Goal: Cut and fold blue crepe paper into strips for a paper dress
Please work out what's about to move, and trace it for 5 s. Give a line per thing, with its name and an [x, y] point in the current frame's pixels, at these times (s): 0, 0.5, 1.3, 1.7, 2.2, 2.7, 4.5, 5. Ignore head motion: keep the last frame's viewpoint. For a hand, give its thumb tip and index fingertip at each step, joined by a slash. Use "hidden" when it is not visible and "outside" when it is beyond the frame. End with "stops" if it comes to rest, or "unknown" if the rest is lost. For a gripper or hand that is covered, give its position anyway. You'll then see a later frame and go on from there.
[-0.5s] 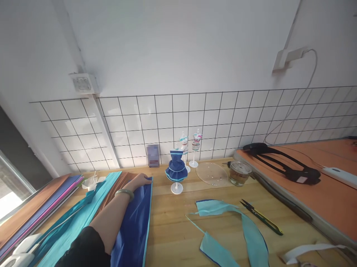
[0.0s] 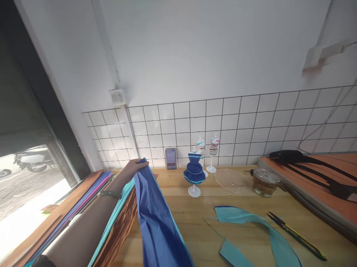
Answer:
dark blue crepe paper sheet with turquoise edge: [160, 226] [172, 235] [161, 234] [163, 239] [178, 235] [260, 249] hidden [132, 235]
wide turquoise crepe paper strip: [277, 239] [277, 239] [277, 239] [277, 239] [277, 239] [277, 239] [277, 239] outside
thin turquoise paper offcuts: [211, 225] [211, 225] [211, 225] [211, 225] [211, 225] [211, 225] [211, 225] [228, 244]
left hand: [149, 162]/[148, 166] [159, 174]/[156, 180] [167, 178]/[164, 194] [174, 187]/[169, 195] [159, 171]/[153, 160] outside unknown

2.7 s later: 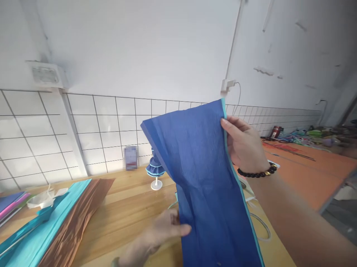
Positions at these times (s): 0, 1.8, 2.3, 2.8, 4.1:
dark blue crepe paper sheet with turquoise edge: [209, 193] hidden [83, 259] stops
wide turquoise crepe paper strip: [214, 201] [214, 201] [214, 215] [193, 225] [175, 235]
thin turquoise paper offcuts: [173, 210] [173, 210] [187, 216] [173, 238] [171, 209]
right hand: [221, 122]/[223, 122] [215, 190]/[214, 189] [204, 198]/[197, 197] [200, 226]/[194, 230] [207, 234]/[191, 224]

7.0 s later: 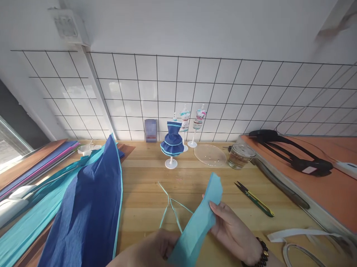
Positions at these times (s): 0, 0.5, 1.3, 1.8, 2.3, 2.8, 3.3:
wide turquoise crepe paper strip: [196, 228] [202, 220] [203, 199] [168, 185] [116, 243] [114, 257] [120, 261]
thin turquoise paper offcuts: [172, 205] [172, 205] [172, 205] [172, 205] [172, 205] [172, 205] [179, 205]
right hand: [210, 203]/[205, 203] [228, 181]/[227, 181] [259, 170]/[261, 169] [231, 192]/[230, 190] [195, 226]/[188, 223] [197, 198]/[188, 190] [198, 176]/[198, 173]

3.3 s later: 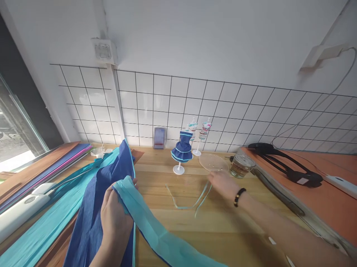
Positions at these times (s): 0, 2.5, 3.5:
dark blue crepe paper sheet with turquoise edge: [98, 208] hidden [114, 230]
wide turquoise crepe paper strip: [157, 239] [228, 203] [228, 203]
thin turquoise paper offcuts: [195, 202] [217, 182] [217, 182]
left hand: [125, 184]/[124, 179] [126, 204]/[119, 191] [76, 262]/[85, 246]

